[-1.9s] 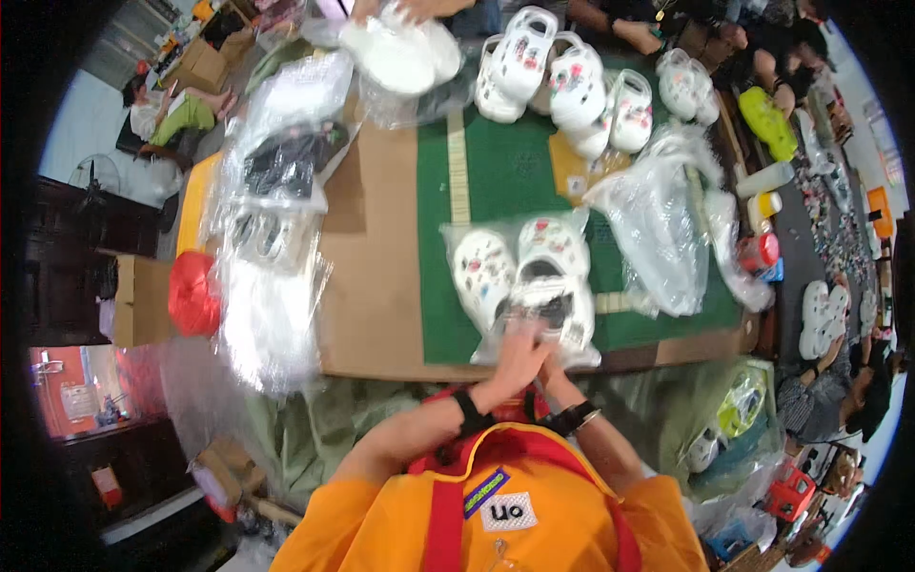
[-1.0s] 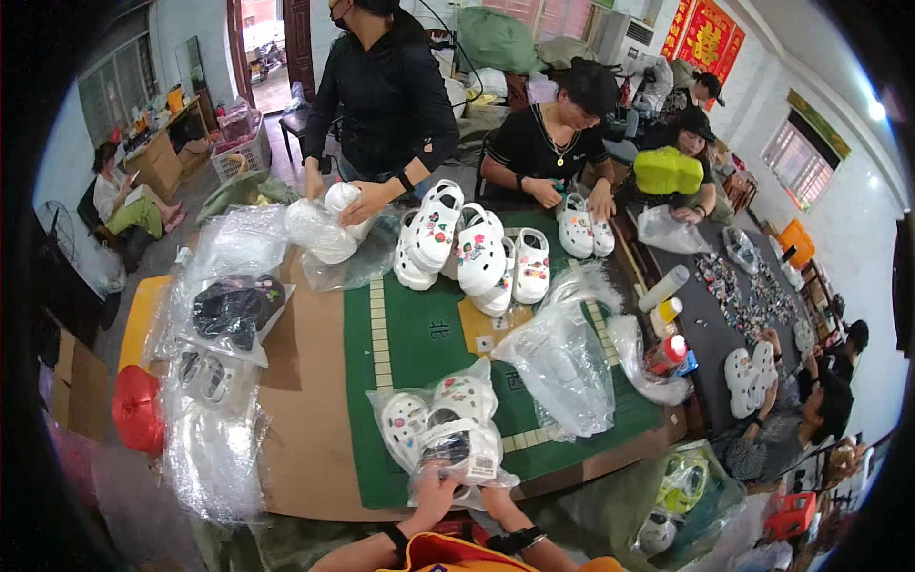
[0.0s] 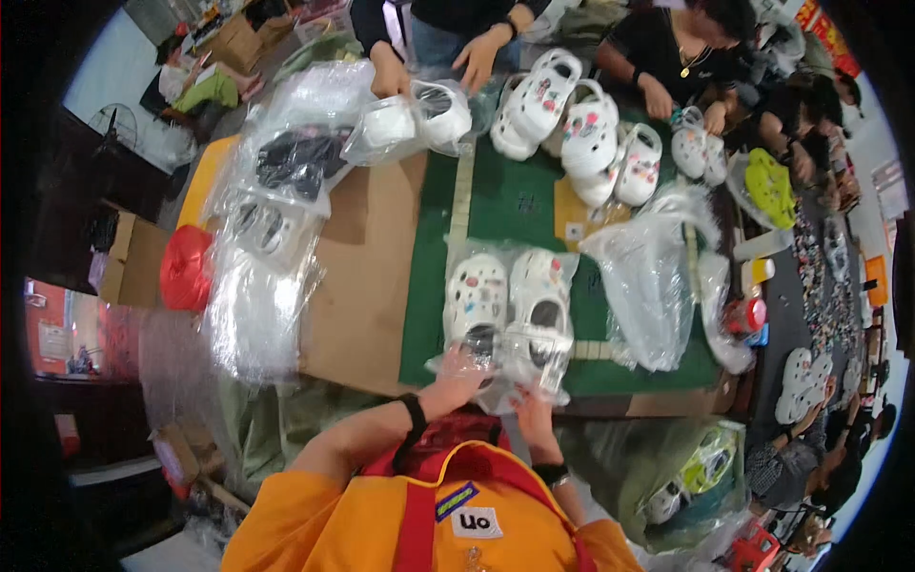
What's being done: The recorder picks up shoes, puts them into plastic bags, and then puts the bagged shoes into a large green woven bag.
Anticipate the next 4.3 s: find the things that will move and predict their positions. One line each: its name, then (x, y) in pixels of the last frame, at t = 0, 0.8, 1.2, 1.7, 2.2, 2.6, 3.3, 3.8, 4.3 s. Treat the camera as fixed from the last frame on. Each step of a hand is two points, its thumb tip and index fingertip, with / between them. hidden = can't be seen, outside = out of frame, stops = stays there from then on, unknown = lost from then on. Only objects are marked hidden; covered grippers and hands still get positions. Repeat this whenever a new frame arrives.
left hand: (485, 379)/(492, 364) (495, 389)/(499, 371) (485, 380)/(491, 368) (482, 373)/(484, 362) (490, 374)/(489, 367) (494, 365)/(490, 356) (499, 339)/(489, 330) (488, 346)/(482, 342) (491, 352)/(486, 347)
right hand: (527, 386)/(526, 376) (514, 377)/(519, 363) (517, 367)/(517, 364) (517, 357)/(519, 356) (516, 361)/(502, 356) (511, 352)/(507, 348) (501, 335)/(518, 334) (502, 341)/(517, 339) (498, 344)/(506, 341)

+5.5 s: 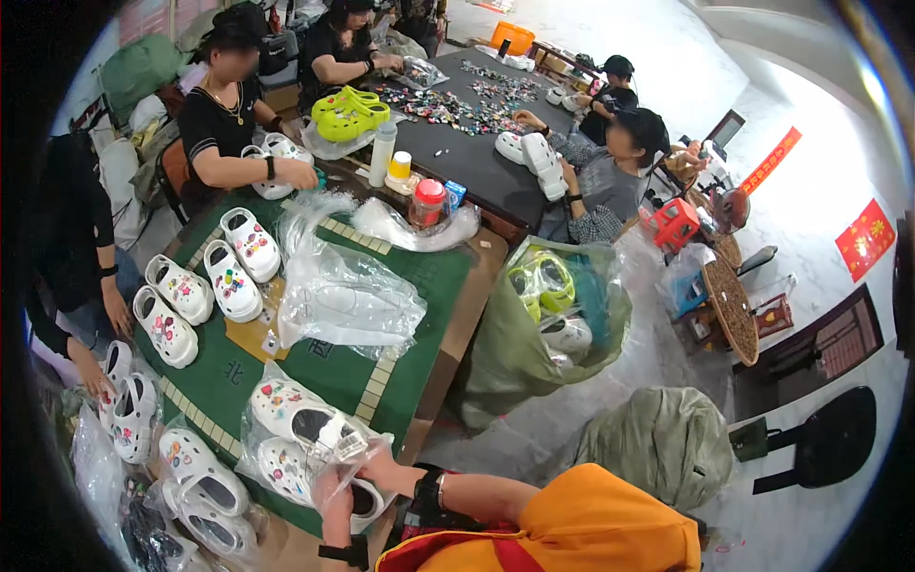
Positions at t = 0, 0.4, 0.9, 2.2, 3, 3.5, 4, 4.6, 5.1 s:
bagged pair of white clogs with charms: (306, 443) (307, 448) (306, 440) (289, 449) (279, 454) (291, 446) (294, 449) (292, 441) (293, 440)
left hand: (346, 473)/(342, 473) (356, 466)/(342, 454) (364, 474)/(359, 457) (330, 481)/(312, 467) (331, 510)/(310, 514) (342, 513)/(336, 517) (335, 515)/(320, 515) (347, 528)/(328, 527) (353, 518)/(346, 512)
right hand: (346, 459)/(342, 450) (354, 445)/(353, 440) (361, 451)/(362, 439) (345, 476)/(321, 456) (323, 500)/(307, 487) (343, 502)/(342, 500) (340, 470)/(310, 470) (360, 482)/(349, 469) (344, 474)/(343, 475)

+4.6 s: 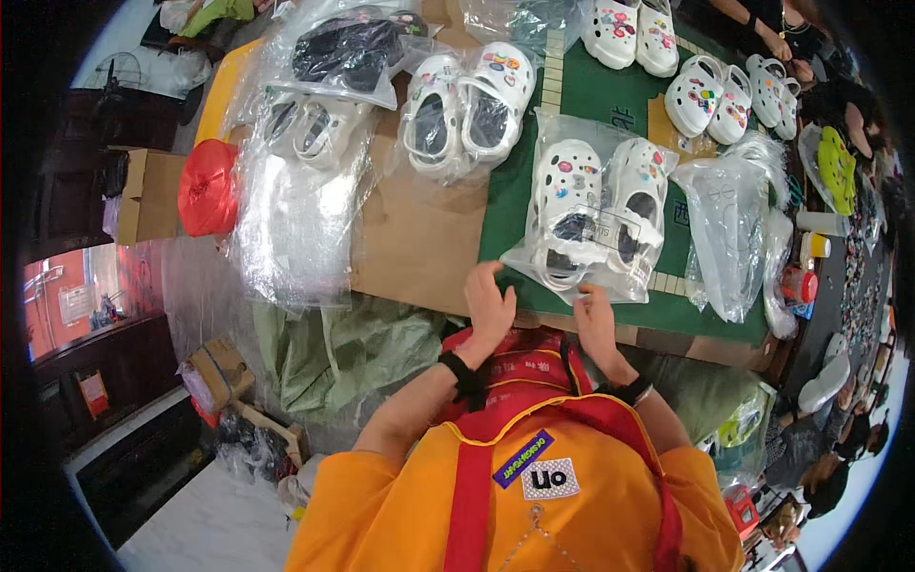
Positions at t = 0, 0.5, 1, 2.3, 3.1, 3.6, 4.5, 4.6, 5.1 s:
bagged pair of white clogs with charms: (598, 207) (593, 205) (577, 193) (582, 192) (589, 180) (497, 325) (322, 386) (340, 385) (356, 361)
left hand: (510, 284)/(505, 264) (524, 288)/(530, 280) (508, 275)/(502, 275) (570, 256)/(571, 238) (554, 255)/(549, 210) (436, 379)/(415, 308) (298, 410)/(302, 413) (317, 400)/(319, 405) (313, 380)/(320, 385)
right hand: (576, 293)/(585, 276) (566, 265)/(562, 264) (598, 265)/(602, 238) (593, 288)/(604, 250) (626, 248)/(619, 223) (558, 297)/(565, 290) (328, 361)/(339, 338) (359, 359)/(367, 334) (390, 333)/(390, 311)

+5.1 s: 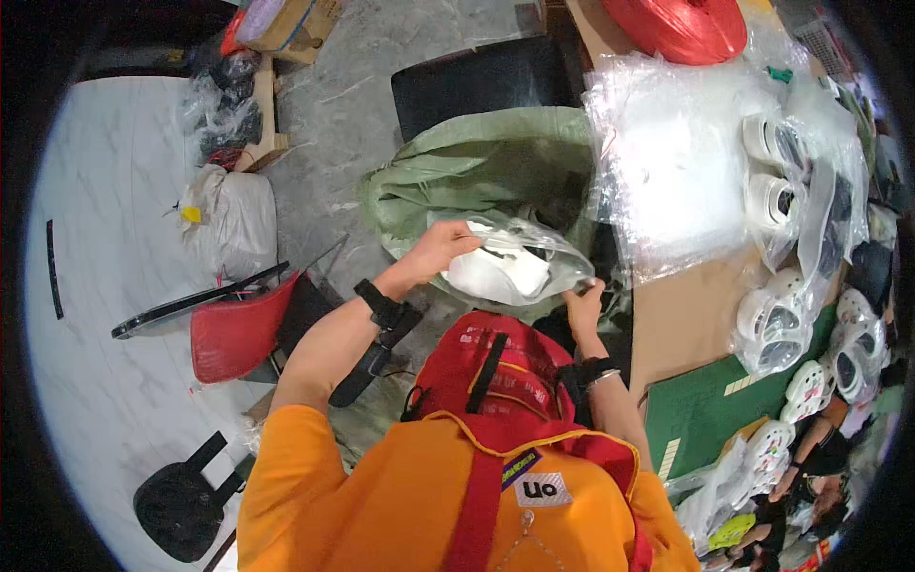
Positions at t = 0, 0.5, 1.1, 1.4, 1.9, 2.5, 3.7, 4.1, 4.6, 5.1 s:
bagged pair of white clogs with charms: (510, 262) (518, 234) (532, 272) stops
bagged pair of white clogs with charms: (855, 347) (855, 347) (855, 347) (855, 347) (855, 347) (855, 347) (855, 347) (720, 404) (711, 403) (714, 394)
large green woven sack: (479, 193) (478, 215) (515, 216) (499, 220) (515, 215) (502, 224) stops
left hand: (482, 240)/(476, 249) (500, 253)/(503, 248) (432, 250)/(434, 238) (514, 290)/(521, 265) (535, 318)/(555, 289) unknown
right hand: (564, 292)/(583, 278) (608, 304)/(606, 291) (630, 290)/(629, 275) (620, 287)/(624, 272) (703, 384)/(714, 364) (781, 458)/(789, 440) (690, 458)/(704, 463) (678, 458)/(679, 451) (682, 439)/(684, 435) (656, 422)/(659, 416)

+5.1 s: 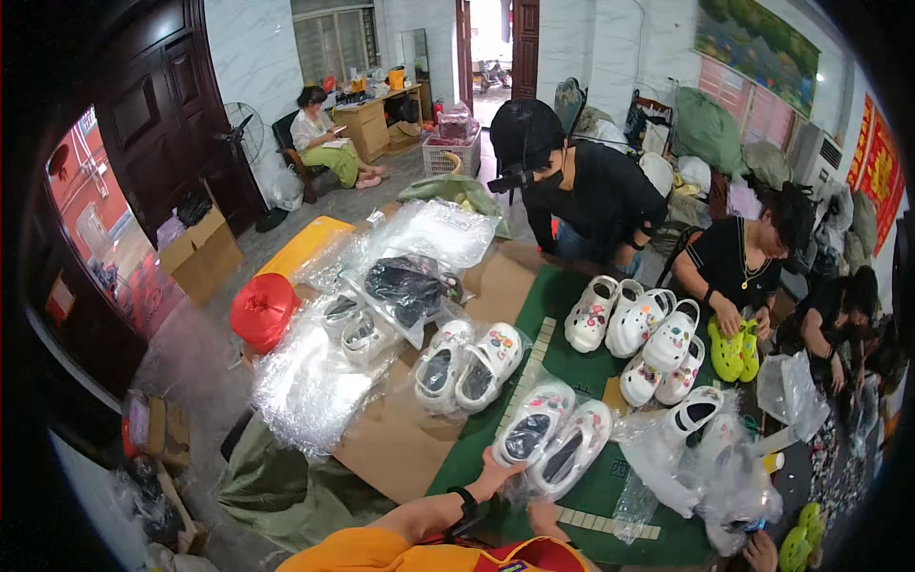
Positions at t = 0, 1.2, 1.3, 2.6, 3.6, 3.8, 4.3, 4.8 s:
bagged pair of white clogs with charms: (552, 438) (302, 487) (292, 486) (259, 485) hidden hidden hidden hidden
bagged pair of white clogs with charms: (467, 366) (467, 366) (467, 366) (467, 366) (467, 366) (467, 366) (470, 354) (468, 432)
large green woven sack: (286, 493) (286, 493) (286, 493) (260, 486) (278, 483) stops
left hand: (522, 465)/(493, 448) (346, 502)/(326, 470) (325, 498)/(305, 466) (311, 514)/(293, 494) (346, 463)/(354, 454) (407, 439)/(410, 419) (454, 370)/(451, 371) (464, 491)/(459, 487)
right hand: (532, 507)/(531, 501) (368, 562)/(370, 559) (353, 559)/(353, 556) (324, 528)/(321, 526) (394, 515)/(391, 496) (448, 534)/(449, 518) (515, 506)/(517, 493) (490, 468)/(514, 469)

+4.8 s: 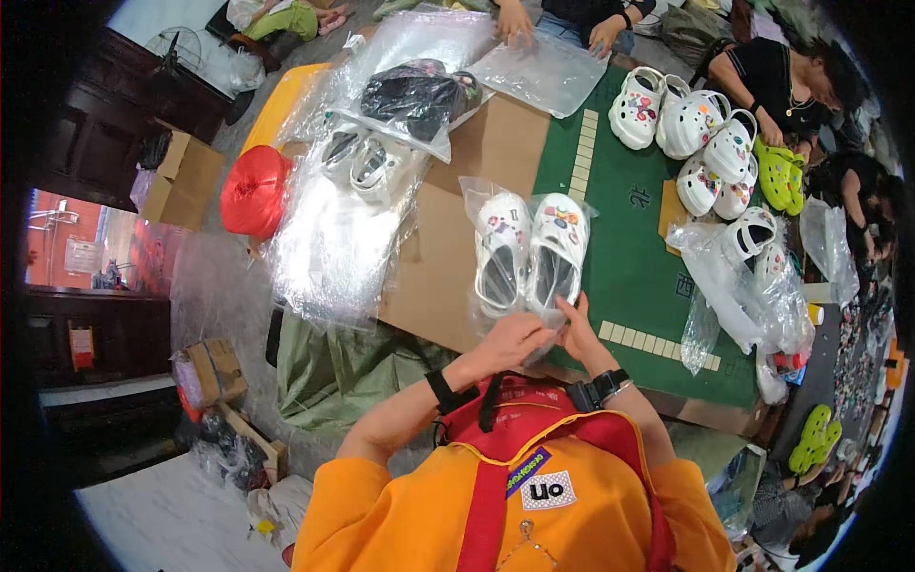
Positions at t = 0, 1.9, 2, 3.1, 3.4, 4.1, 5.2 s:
bagged pair of white clogs with charms: (529, 255) (470, 280) (463, 283) (353, 400) (351, 375) (380, 369) hidden
large green woven sack: (343, 375) (343, 375) (343, 375) (338, 378) (340, 387) (323, 381) (344, 375)
left hand: (544, 333)/(536, 328) (423, 330)/(422, 311) (415, 338)/(411, 319) (337, 415)/(309, 403) (346, 391)/(316, 388) (375, 379)/(355, 359) (506, 324)/(511, 309)
right hand: (562, 297)/(581, 292) (470, 385)/(482, 351) (483, 385)/(487, 361) (428, 379)/(431, 374) (443, 382)/(446, 377) (426, 370)/(425, 362) (643, 327)/(647, 315)

